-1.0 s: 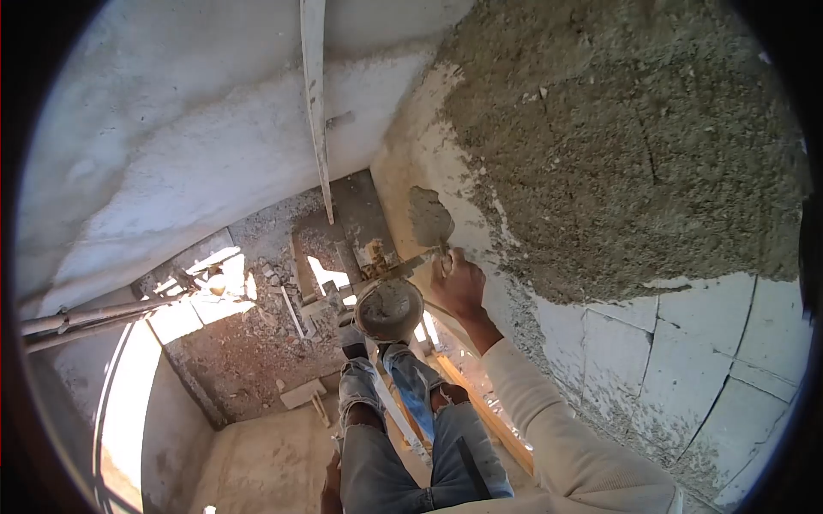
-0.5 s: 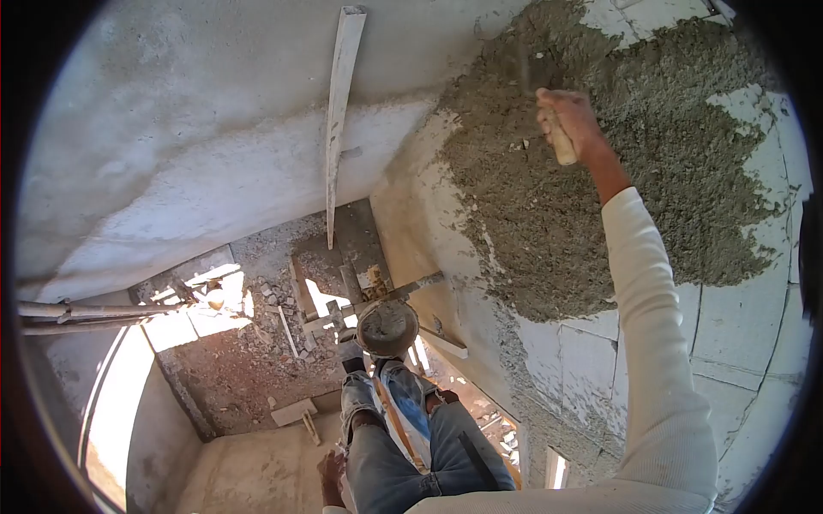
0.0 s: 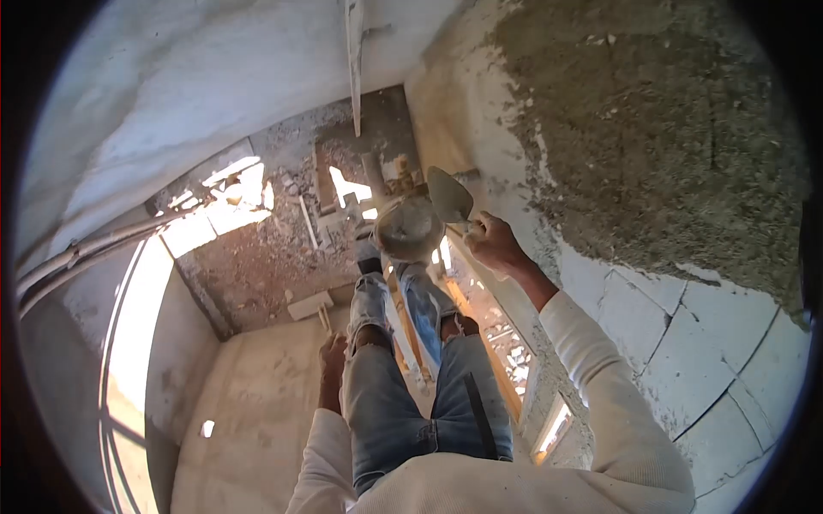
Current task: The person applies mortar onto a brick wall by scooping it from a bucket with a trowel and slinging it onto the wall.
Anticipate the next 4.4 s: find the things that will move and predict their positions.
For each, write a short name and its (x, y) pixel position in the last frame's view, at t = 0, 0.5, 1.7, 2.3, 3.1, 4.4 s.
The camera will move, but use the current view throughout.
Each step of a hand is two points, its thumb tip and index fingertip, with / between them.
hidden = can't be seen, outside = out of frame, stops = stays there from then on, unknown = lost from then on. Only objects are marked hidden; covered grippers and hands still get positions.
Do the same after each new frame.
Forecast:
steel trowel with wooden handle: (454, 208) (414, 224) hidden hidden (441, 219) (426, 202)
left hand: (340, 335)/(340, 333) (368, 321)/(347, 322) (329, 357)/(334, 359) (329, 332)/(336, 329) (388, 286)/(391, 289) (406, 244)/(400, 236)
right hand: (483, 222)/(487, 223) (409, 243)/(414, 239) unknown

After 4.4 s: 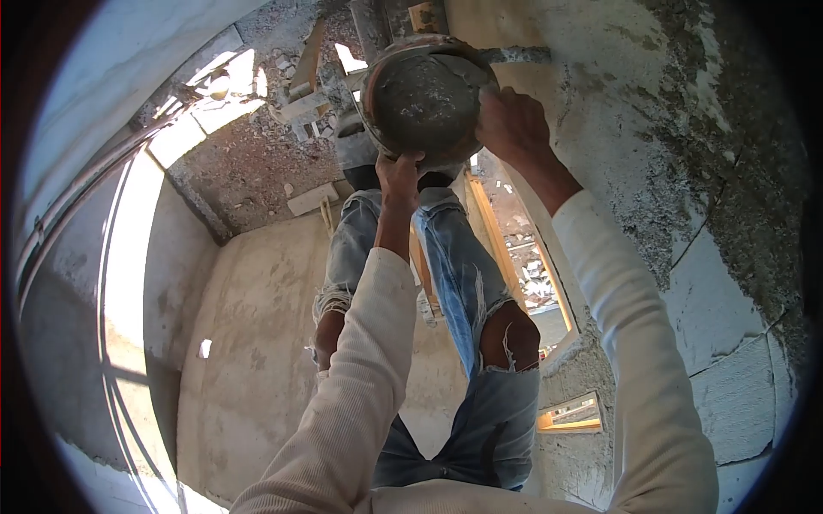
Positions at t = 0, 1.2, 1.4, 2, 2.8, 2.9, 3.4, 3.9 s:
steel trowel with wooden handle: (468, 77) outside outside hidden hidden hidden hidden hidden
round mortar pan: (428, 100) outside outside outside outside outside hidden (154, 458)
left hand: (420, 151)/(410, 136) outside outside outside outside outside outside (194, 503)/(174, 469)
right hand: (483, 119)/(491, 107) outside outside unknown

